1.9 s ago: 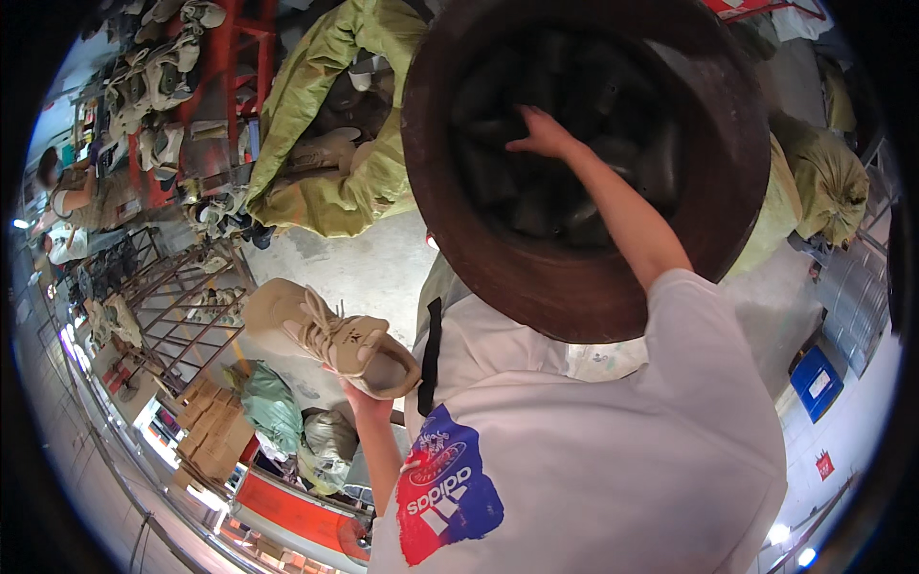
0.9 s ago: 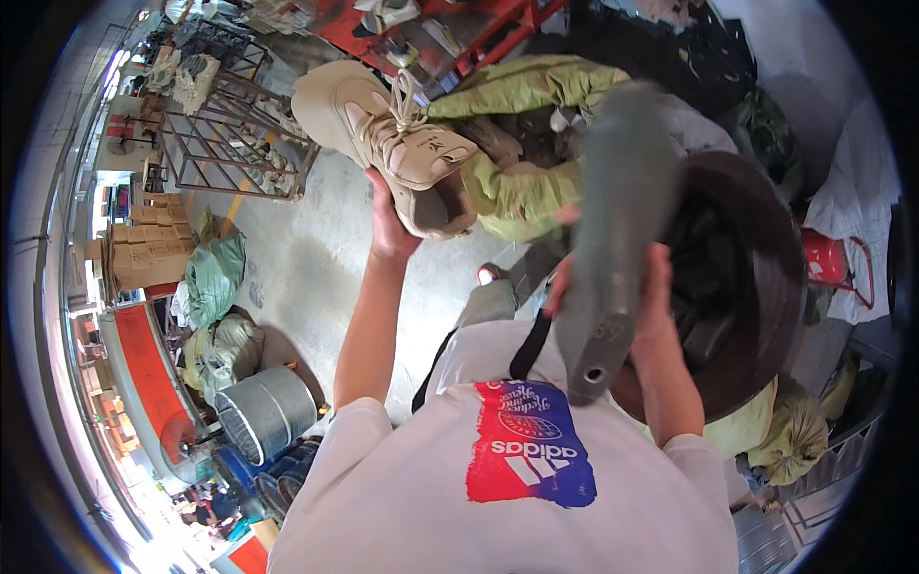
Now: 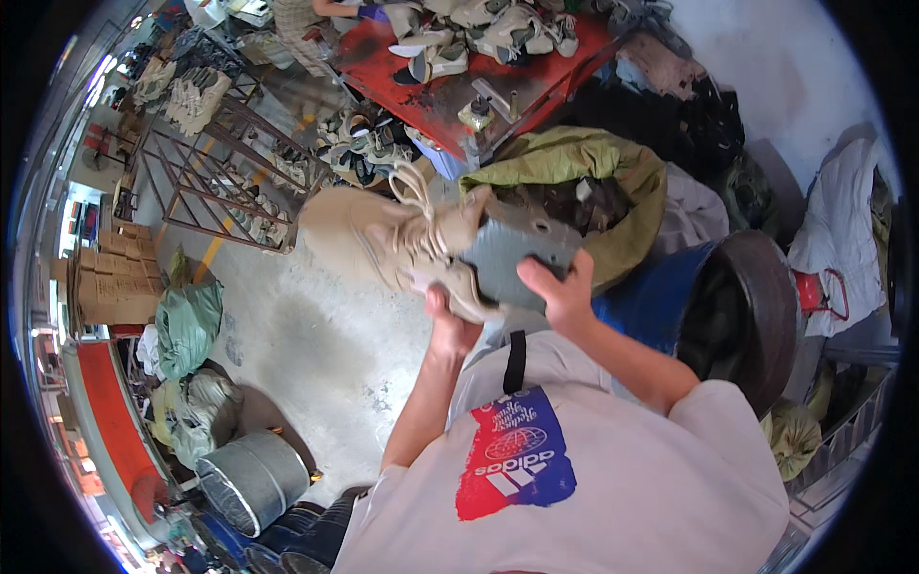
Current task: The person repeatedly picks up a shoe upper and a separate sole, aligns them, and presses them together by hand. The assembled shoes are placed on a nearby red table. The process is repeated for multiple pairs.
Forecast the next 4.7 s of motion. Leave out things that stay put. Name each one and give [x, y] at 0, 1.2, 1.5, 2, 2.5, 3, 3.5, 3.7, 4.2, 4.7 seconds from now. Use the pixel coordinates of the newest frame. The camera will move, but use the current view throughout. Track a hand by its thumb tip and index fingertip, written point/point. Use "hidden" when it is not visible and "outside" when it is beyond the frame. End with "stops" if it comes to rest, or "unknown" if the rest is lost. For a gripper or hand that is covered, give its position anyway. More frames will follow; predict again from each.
beige lace-up shoe upper: [399, 247] [441, 60] [442, 61] [437, 52] [446, 56] [456, 56] [461, 65] [456, 64] [453, 60] [464, 54]
dark green shoe last: [510, 255] [480, 102] [481, 89] [480, 73] [466, 81] hidden hidden hidden [461, 94] hidden
metal shoehorn: [495, 98] [495, 98] [496, 96] [501, 110] [511, 95] [499, 165] [502, 186] [510, 175] [507, 137] [492, 174]
left hand: [420, 294]/[461, 250] [443, 60]/[448, 61] [458, 63]/[458, 64] [469, 75]/[472, 50] [450, 41]/[458, 39] [494, 88]/[503, 82] [507, 94]/[507, 91] [503, 89]/[504, 85] [476, 63]/[479, 62] [512, 104]/[506, 97]
right hand: [519, 263]/[522, 240] [497, 105]/[470, 115] [514, 105]/[529, 112] [525, 131]/[527, 130] [563, 120]/[569, 119] [512, 176]/[520, 157] [500, 179]/[509, 182] [511, 180]/[522, 188] [531, 158]/[538, 163] [501, 182]/[507, 174]

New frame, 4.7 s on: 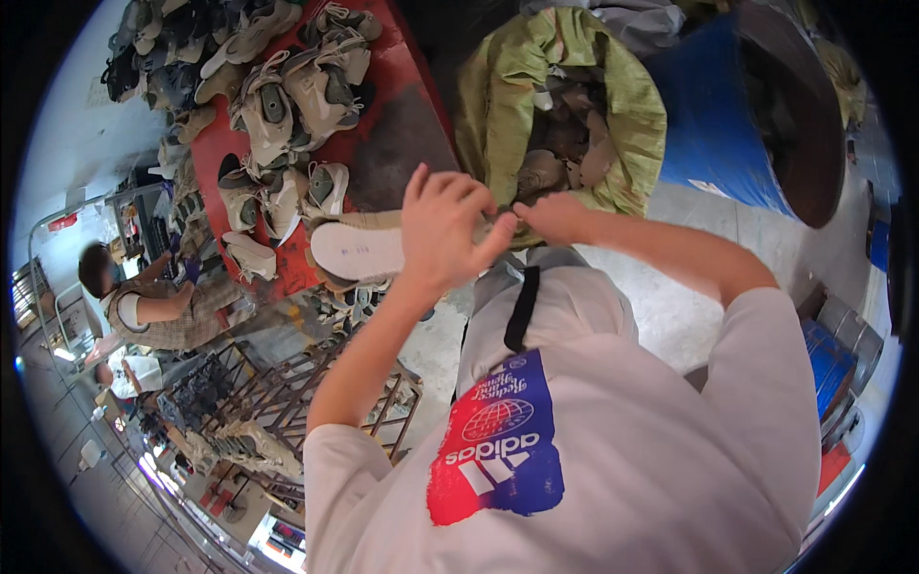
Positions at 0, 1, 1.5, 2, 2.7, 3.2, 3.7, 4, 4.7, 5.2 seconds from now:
beige lace-up shoe upper: [388, 247] [385, 233] [391, 217] [381, 225] [413, 186] [269, 253] [289, 182] [289, 183] [289, 183] hidden
dark green shoe last: hidden hidden hidden hidden hidden [302, 232] [324, 186] [319, 184] [319, 184] hidden
metal shoehorn: [505, 218] [484, 168] [476, 151] [451, 160] [413, 175] stops
beige lace-up shoe upper: hidden hidden hidden hidden hidden hidden hidden hidden [591, 162] [612, 231]
left hand: [508, 224]/[484, 216] [533, 208]/[499, 208] [535, 228]/[513, 227] [331, 235]/[324, 214] [395, 207]/[411, 182] [262, 245]/[274, 228] [289, 186]/[294, 192] [334, 251]/[330, 249] [556, 409]/[559, 409] [600, 329]/[571, 309]
right hand: [536, 230]/[526, 213] [514, 234]/[510, 226] [527, 147]/[532, 148] [358, 162]/[330, 169] [434, 151]/[427, 141] [380, 174]/[361, 164] [617, 276]/[616, 277] [606, 258]/[607, 264] [583, 173]/[585, 167] [607, 161]/[604, 165]

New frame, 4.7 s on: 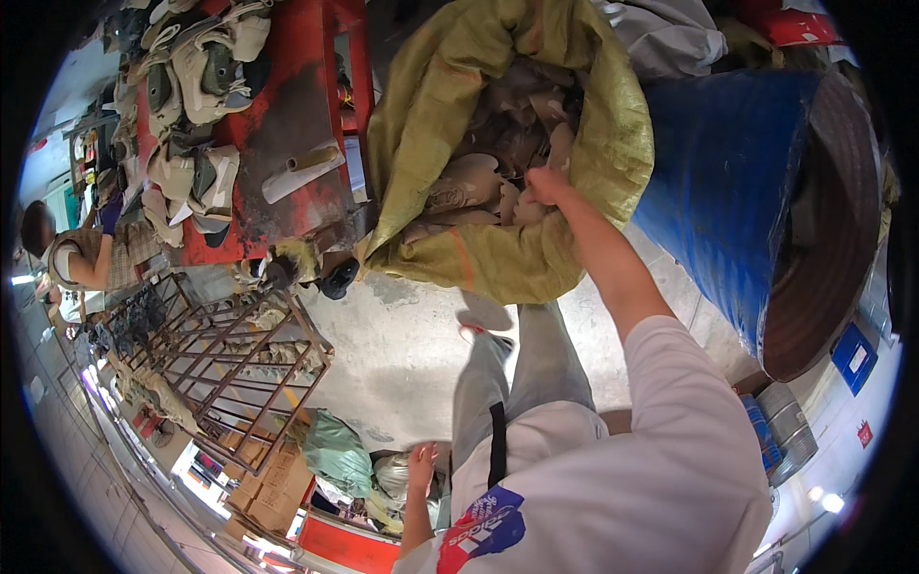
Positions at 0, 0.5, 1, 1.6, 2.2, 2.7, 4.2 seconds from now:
beige lace-up shoe upper: [543, 187] [459, 362] [523, 439] [676, 399] [687, 358] [622, 412] [624, 418]
left hand: [428, 444]/[434, 444] [445, 429]/[423, 392] [534, 484]/[511, 434] [697, 430]/[653, 385] [693, 414]/[672, 384] [615, 429]/[625, 400] [616, 446]/[625, 414]
right hand: [528, 198]/[534, 190] [456, 288]/[459, 282] [626, 361]/[617, 344] [694, 408]/[699, 393] [766, 307]/[751, 289] [754, 155]/[755, 159] [759, 211]/[746, 176]

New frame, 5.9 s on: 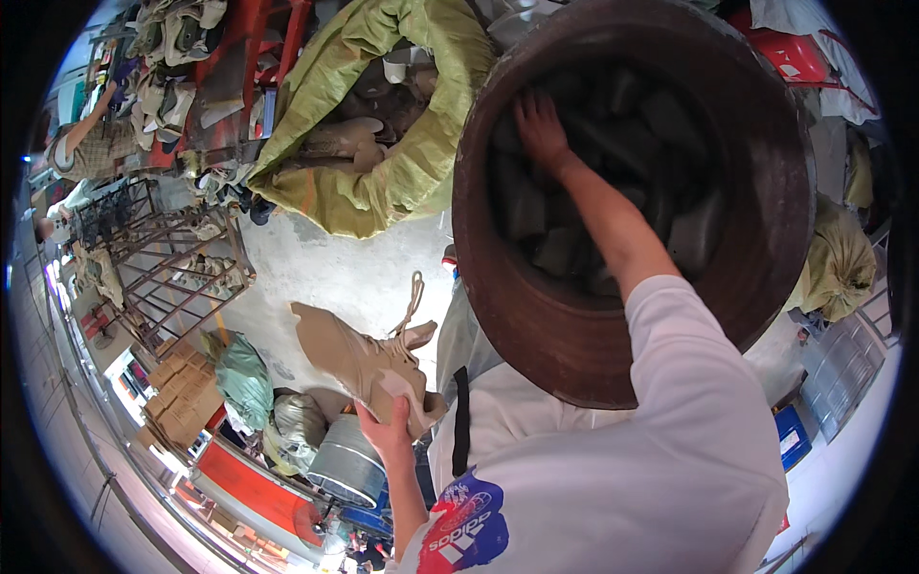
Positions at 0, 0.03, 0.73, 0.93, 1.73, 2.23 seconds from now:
beige lace-up shoe upper: [368, 367] [371, 365] [329, 313] [297, 287] [324, 314] [316, 331]
dark green shoe last: hidden hidden [629, 225] [602, 266] hidden hidden
left hand: [401, 397]/[365, 381] [403, 397]/[368, 380] [348, 362]/[346, 329] [322, 337]/[333, 296] [331, 351]/[347, 317] [347, 358]/[318, 341]
right hand: [524, 128]/[520, 94] [525, 132]/[521, 94] [689, 176]/[583, 171] [667, 216]/[564, 221] [592, 218]/[580, 211] [535, 188]/[540, 199]

